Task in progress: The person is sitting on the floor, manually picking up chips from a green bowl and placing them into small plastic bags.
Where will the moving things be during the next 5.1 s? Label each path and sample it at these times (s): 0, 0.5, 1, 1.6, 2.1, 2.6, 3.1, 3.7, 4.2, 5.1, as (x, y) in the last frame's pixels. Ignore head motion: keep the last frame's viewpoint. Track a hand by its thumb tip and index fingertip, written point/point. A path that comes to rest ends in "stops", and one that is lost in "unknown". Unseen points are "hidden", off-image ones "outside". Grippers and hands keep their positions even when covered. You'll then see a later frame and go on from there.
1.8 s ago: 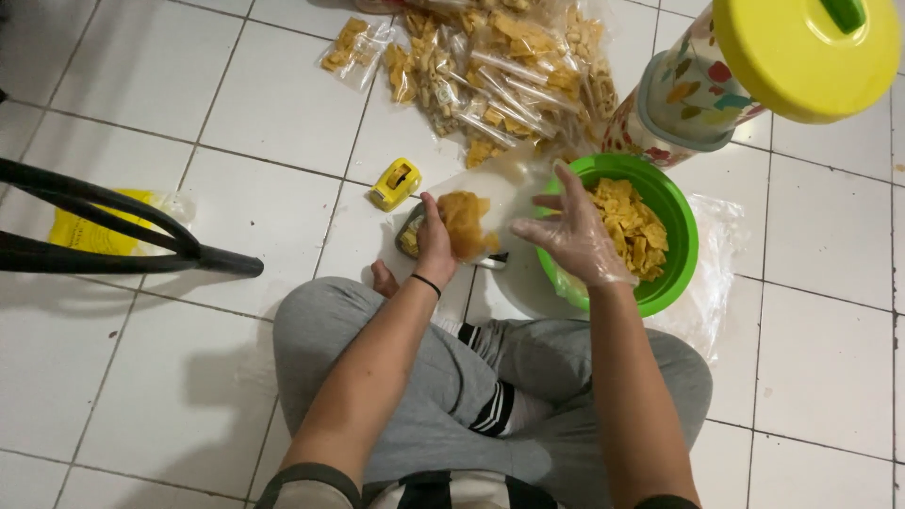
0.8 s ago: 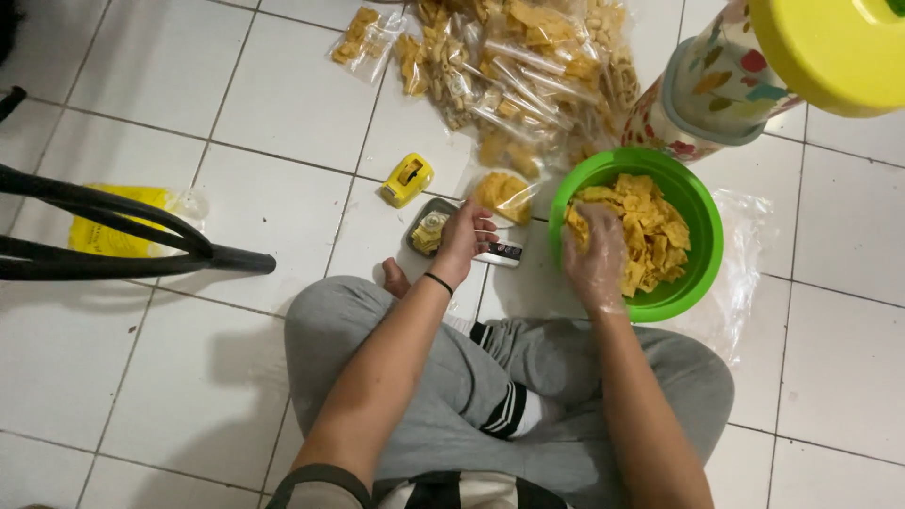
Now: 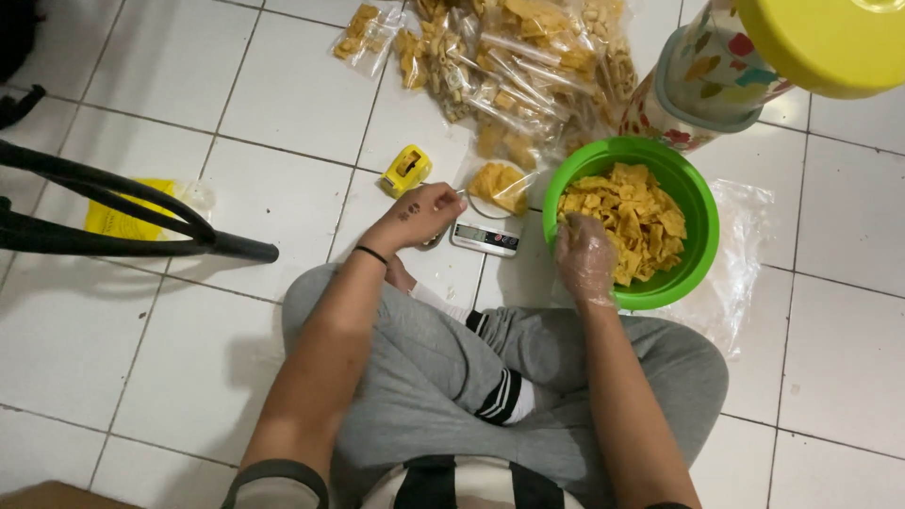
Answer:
small clear plastic bag of chips: (501, 182) (501, 187) (492, 160) (493, 221) (495, 226) (507, 240) (513, 242) (493, 217) (485, 188) (488, 197)
left hand: (460, 207)/(457, 206) (472, 226)/(461, 224) (469, 206)/(450, 203) (481, 190)/(480, 195) (487, 197)/(479, 197) (508, 216)/(498, 210) (507, 217)/(504, 210) (465, 189)/(468, 190) (482, 224)/(476, 221) (428, 202)/(431, 199)
right hand: (563, 228)/(569, 219) (534, 161)/(542, 102) (514, 154)/(523, 152) (536, 199)/(553, 195) (587, 227)/(565, 215) (548, 264)/(547, 240) (564, 236)/(560, 234) (538, 214)/(568, 186) (510, 169)/(502, 162) (524, 240)/(554, 222)

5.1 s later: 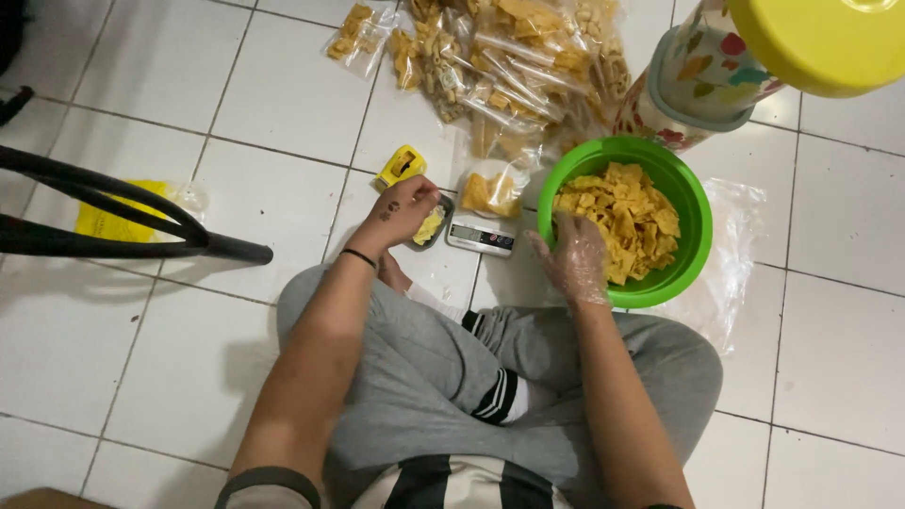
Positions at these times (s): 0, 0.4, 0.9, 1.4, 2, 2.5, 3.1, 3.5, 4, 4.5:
small clear plastic bag of chips: (492, 188) (492, 188) (492, 188) (492, 188) (492, 188) (501, 198) (460, 217) (475, 255) (498, 237) (504, 237)
left hand: (432, 198)/(436, 196) (422, 191)/(424, 196) (425, 177)/(431, 179) (432, 177)/(434, 177) (431, 175)/(427, 172) (430, 173)/(424, 168) (460, 182)/(458, 219) (474, 217)/(452, 243) (486, 204)/(483, 236) (498, 206)/(493, 237)
right hand: (527, 236)/(557, 219) (532, 241)/(556, 220) (450, 256)/(450, 248) (437, 223)/(441, 222) (442, 224)/(445, 226) (543, 143)/(539, 144) (483, 224)/(482, 223) (521, 259)/(523, 259) (537, 258)/(541, 257) (506, 228)/(506, 227)

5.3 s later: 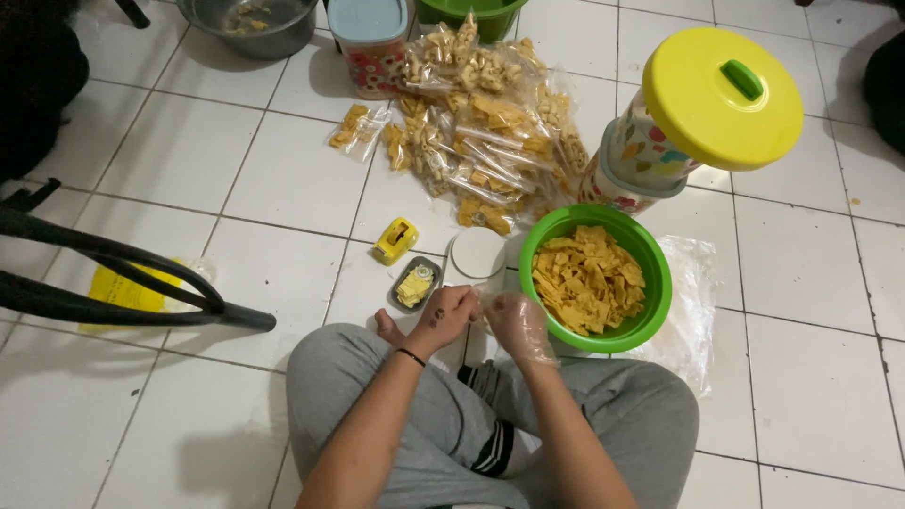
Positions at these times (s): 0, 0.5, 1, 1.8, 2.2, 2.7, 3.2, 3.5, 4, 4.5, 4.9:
small clear plastic bag of chips: (484, 310) (488, 311) (464, 267) (483, 280) (477, 276) (462, 275) (494, 284) (509, 305) (503, 302) (500, 309) (508, 305)
small yellow-white sachet: hidden hidden hidden hidden hidden (458, 258) (479, 291) (492, 312) (484, 307) (479, 312) (491, 315)
left hand: (473, 292)/(470, 317) (476, 293)/(473, 316) (435, 251)/(467, 258) (486, 286)/(486, 284) (470, 275)/(472, 271) (452, 265)/(453, 265) (459, 266)/(448, 248) (496, 288)/(496, 286) (490, 270)/(493, 283) (478, 267)/(479, 288) (492, 269)/(498, 278)
right hand: (485, 308)/(491, 308) (489, 311)/(507, 289) (506, 269)/(511, 269) (477, 272)/(502, 276) (501, 275)/(505, 273) (538, 251)/(527, 255) (528, 272)/(531, 274) (539, 264)/(546, 274) (531, 283)/(537, 284) (530, 280)/(530, 284) (540, 279)/(539, 286)

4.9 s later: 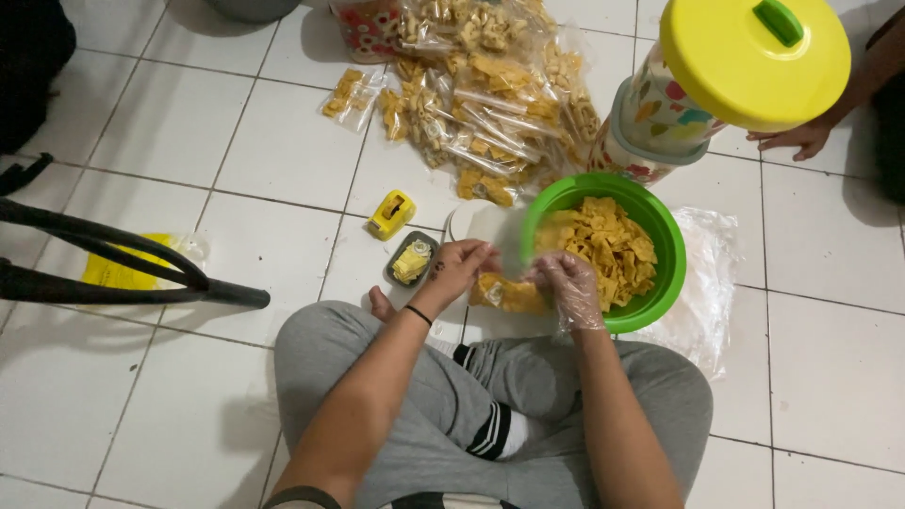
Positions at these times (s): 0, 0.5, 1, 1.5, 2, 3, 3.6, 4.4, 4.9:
left hand: (494, 246)/(501, 255) (493, 252)/(502, 261) (482, 253)/(492, 251) (479, 251)/(491, 248) (482, 262)/(488, 259) (468, 259)/(481, 265) (495, 275)/(486, 248) (482, 247)/(485, 257) (482, 291)/(481, 291)
right hand: (545, 256)/(545, 263) (536, 260)/(542, 261) (535, 263)/(539, 257) (533, 268)/(534, 260) (537, 275)/(536, 262) (526, 273)/(536, 250) (529, 277)/(533, 272) (530, 272)/(533, 268) (513, 294)/(512, 290)

